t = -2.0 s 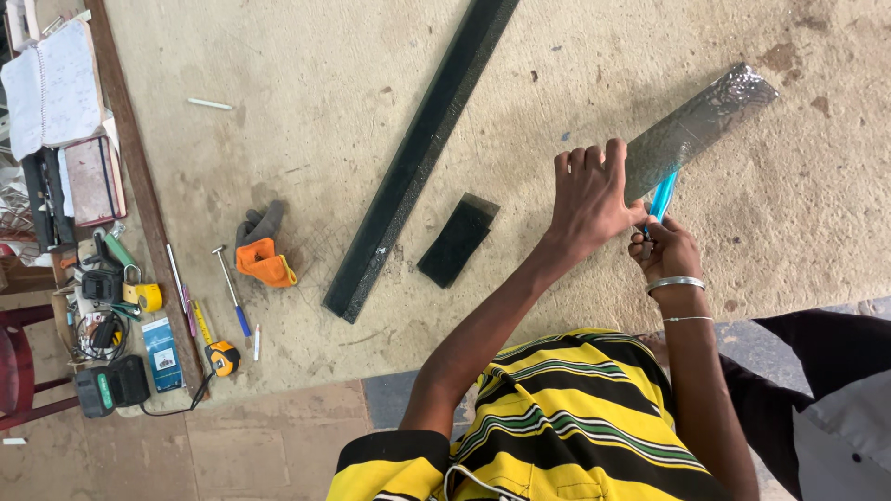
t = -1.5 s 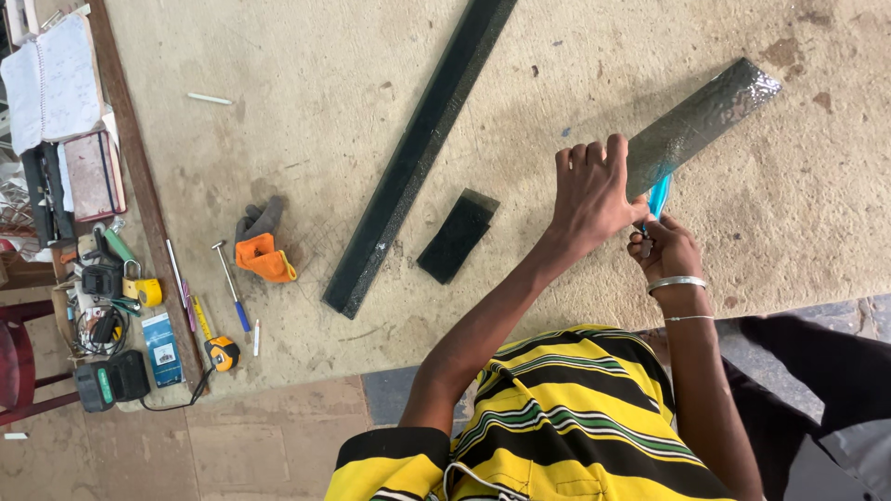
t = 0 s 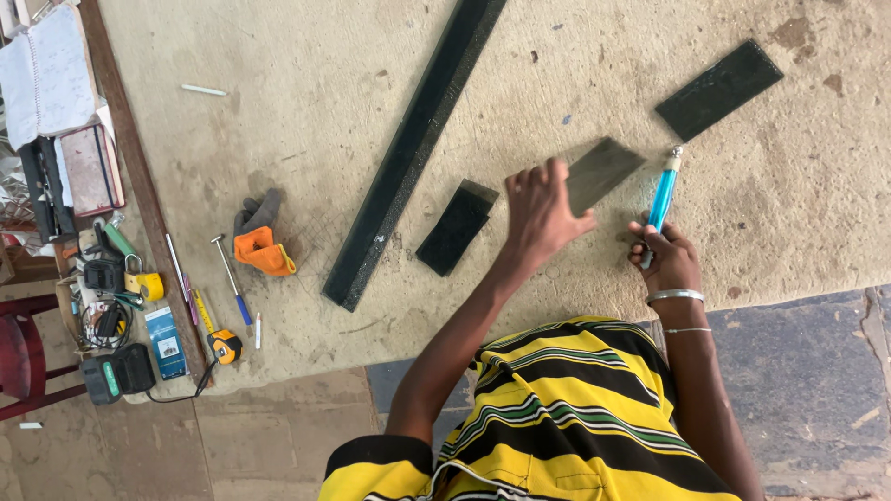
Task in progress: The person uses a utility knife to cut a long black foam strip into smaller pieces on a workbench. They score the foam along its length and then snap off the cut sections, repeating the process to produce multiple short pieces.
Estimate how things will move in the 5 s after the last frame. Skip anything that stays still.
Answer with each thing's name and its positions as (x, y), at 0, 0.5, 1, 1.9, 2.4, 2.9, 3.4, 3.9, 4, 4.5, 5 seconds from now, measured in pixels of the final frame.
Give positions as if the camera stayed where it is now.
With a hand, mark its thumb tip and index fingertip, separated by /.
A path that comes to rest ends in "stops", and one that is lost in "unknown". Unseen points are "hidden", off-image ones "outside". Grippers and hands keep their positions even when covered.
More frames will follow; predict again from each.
blue-handled glass cutter: (661, 203) (673, 205) (680, 212) (690, 205) (683, 207) (591, 220) stops
short dark rectangular piece: (596, 175) (492, 205) (460, 232) (469, 222) (468, 221) (476, 216) (470, 211) (478, 213) (478, 217) (480, 229) (465, 258)
short dark rectangular piece: (720, 90) (720, 90) (720, 90) (720, 90) (720, 90) (720, 90) (728, 59) (736, 68) (728, 75) (728, 94) (678, 114)
stack of short dark pieces: (457, 228) (457, 228) (424, 248) (417, 239) (411, 234) (422, 222) (428, 210) (427, 232) (421, 241) (423, 275) (390, 334)
left hand: (589, 215)/(563, 172) (490, 245)/(464, 218) (461, 272)/(426, 238) (485, 243)/(442, 207) (483, 243)/(438, 202) (490, 240)/(456, 205) (485, 229)/(449, 206) (494, 232)/(457, 208) (495, 234)/(457, 210) (499, 240)/(460, 217) (509, 245)/(452, 227)
right hand: (650, 229)/(645, 216) (655, 236)/(653, 224) (658, 241)/(652, 229) (665, 235)/(660, 224) (655, 239)/(655, 229) (679, 160)/(725, 109) (695, 88)/outside (711, 101)/outside (710, 105)/outside (740, 79)/(776, 48) (722, 80)/(726, 67)

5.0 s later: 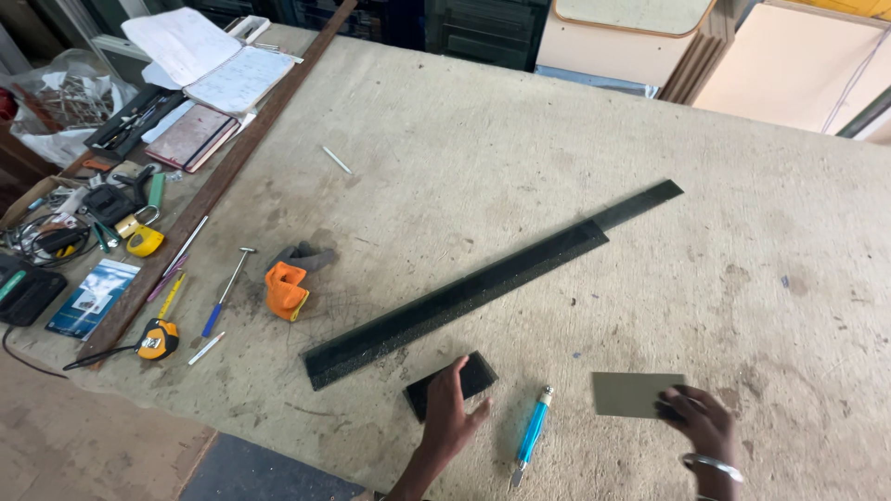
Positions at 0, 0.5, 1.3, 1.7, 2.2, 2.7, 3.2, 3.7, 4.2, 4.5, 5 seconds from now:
blue-handled glass cutter: (532, 434) (532, 434) (532, 434) (530, 428) (540, 431) (548, 432) (549, 434) (562, 424) stops
short dark rectangular piece: (639, 394) (469, 374) (450, 383) hidden hidden hidden hidden hidden hidden hidden hidden
stack of short dark pieces: (451, 387) (447, 382) (446, 384) (444, 381) (443, 376) (432, 382) (394, 401) (347, 404) (354, 402) stops
left hand: (493, 399)/(462, 354) (474, 409)/(460, 349) (447, 408)/(430, 364) (454, 399)/(439, 353) (445, 400)/(432, 352) (435, 410)/(431, 353) (397, 429)/(382, 376) (367, 423)/(354, 363) (407, 322)/(388, 281) (408, 332)/(392, 285) (406, 333)/(397, 286)
right hand: (674, 392)/(675, 387) (491, 361)/(490, 356) (495, 378)/(501, 359) (522, 418)/(540, 395) (534, 416)/(546, 394) (536, 425)/(568, 394) (538, 431)/(563, 391) (552, 429)/(568, 404) stops

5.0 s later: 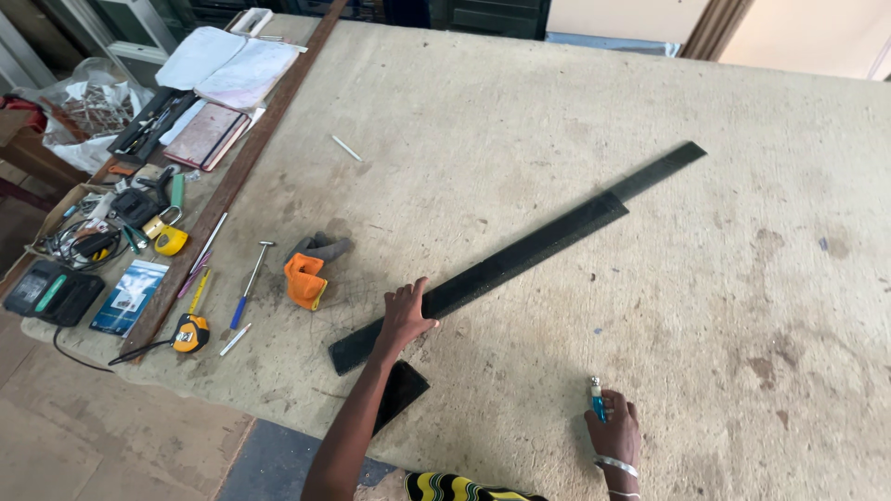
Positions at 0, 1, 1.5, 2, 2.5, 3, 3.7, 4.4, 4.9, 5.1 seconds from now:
blue-handled glass cutter: (599, 409) (598, 409) (585, 449) (577, 433) (577, 433) (577, 433) (577, 433) (569, 422) (605, 409) (629, 404)
long smooth dark strip: (522, 250) (528, 249) (530, 246) (525, 249) (544, 261) (677, 309) (715, 355) (677, 337) (641, 352) (641, 352)
left hand: (436, 325)/(423, 278) (430, 316)/(425, 279) (431, 314)/(426, 278) (430, 323)/(421, 287) (454, 346)/(441, 307) (524, 359)/(522, 322) (604, 357)/(606, 321) (498, 345)/(496, 318) (472, 363)/(458, 334) (472, 366)/(459, 338)
right hand: (591, 412)/(605, 392) (590, 415)/(603, 396) (578, 423)/(588, 404) (541, 275)/(539, 278) (532, 277)/(535, 272) (635, 332)/(641, 327) (710, 366)/(722, 365) (561, 441)/(583, 439) (616, 413)/(599, 415) (611, 389)/(604, 390)

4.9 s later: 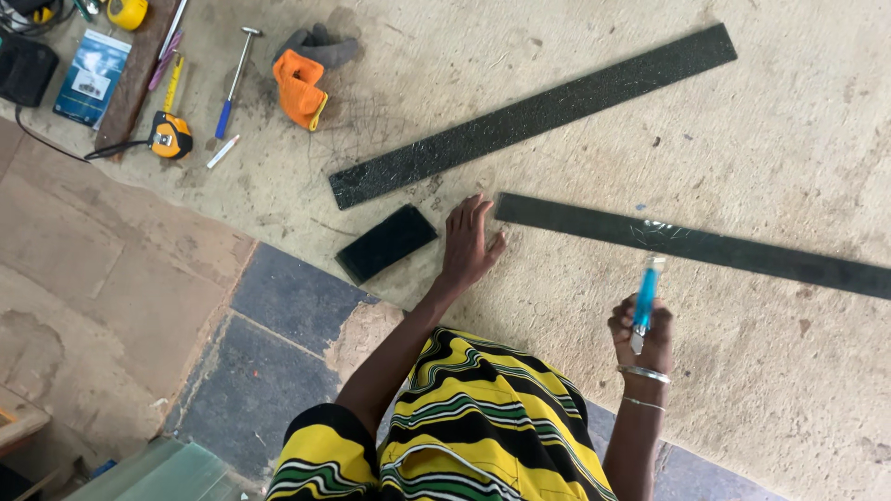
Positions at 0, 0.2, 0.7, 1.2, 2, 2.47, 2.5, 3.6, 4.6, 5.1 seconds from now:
blue-handled glass cutter: (645, 302) (676, 305) (649, 274) (626, 265) (617, 258) (615, 260) (613, 260) (620, 297) (707, 283) (708, 289)
right hand: (654, 306)/(634, 303) (659, 284)/(648, 280) (639, 245)/(610, 239) (605, 239)/(607, 231) (603, 229)/(603, 219) (601, 230)/(599, 222) (601, 231)/(598, 222) (603, 271)/(601, 262) (691, 248)/(684, 239) (694, 252)/(684, 245)

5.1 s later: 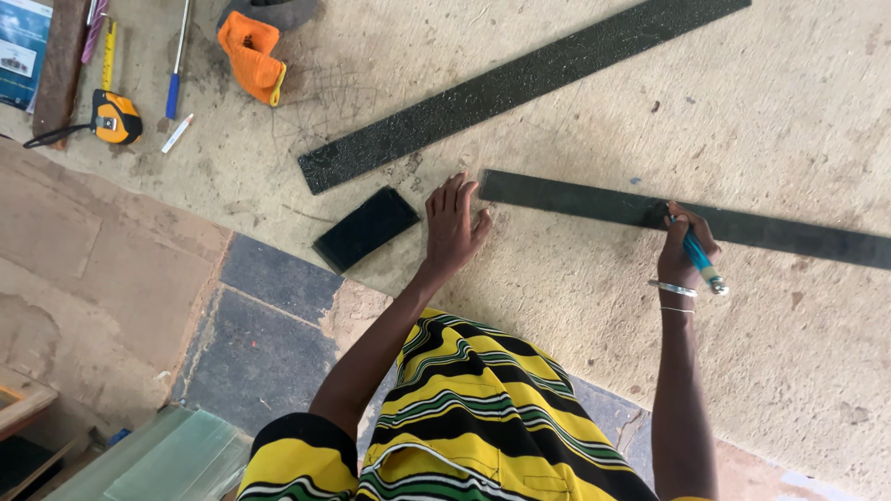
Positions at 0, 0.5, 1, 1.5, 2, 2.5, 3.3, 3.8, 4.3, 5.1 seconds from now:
blue-handled glass cutter: (697, 255) (706, 268) (787, 261) (774, 262) (775, 273) (774, 283) (829, 287) (880, 297) (874, 295) (872, 310)
right hand: (684, 216)/(674, 209) (689, 236)/(678, 228) (771, 224)/(761, 219) (761, 229)/(751, 220) (766, 236)/(754, 226) (762, 246)/(750, 237) (814, 253)/(802, 247) (866, 259)/(856, 253) (862, 258)/(850, 252) (853, 275)/(842, 270)

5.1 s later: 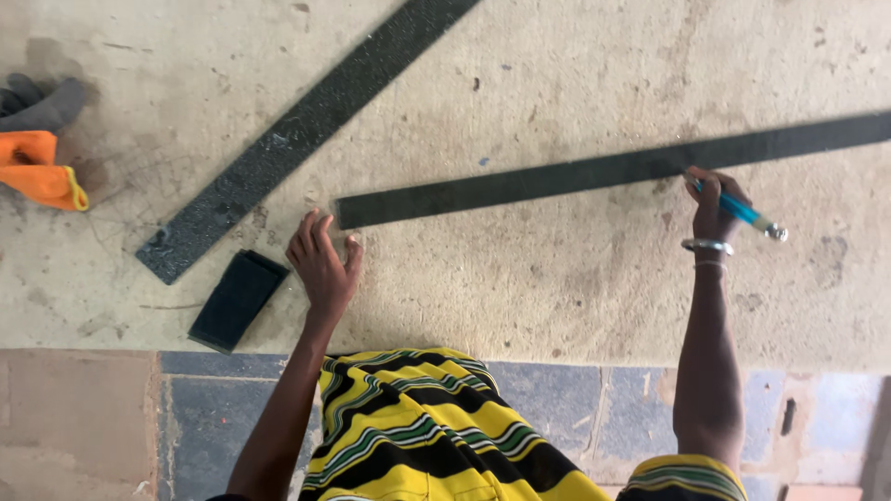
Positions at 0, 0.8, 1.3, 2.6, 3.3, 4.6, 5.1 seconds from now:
blue-handled glass cutter: (738, 209) (815, 168) (825, 161) (874, 126) (862, 104) outside hidden
left hand: (350, 242)/(328, 220) (343, 251)/(318, 224) (343, 247)/(317, 223) (347, 229)/(320, 203) (344, 221)/(318, 200) (342, 229)/(316, 214) (336, 226)/(309, 209)
right hand: (714, 181)/(705, 178) (796, 133)/(785, 128) (808, 126)/(796, 122) (887, 108)/(877, 100) (880, 99)/(860, 97) outside unknown

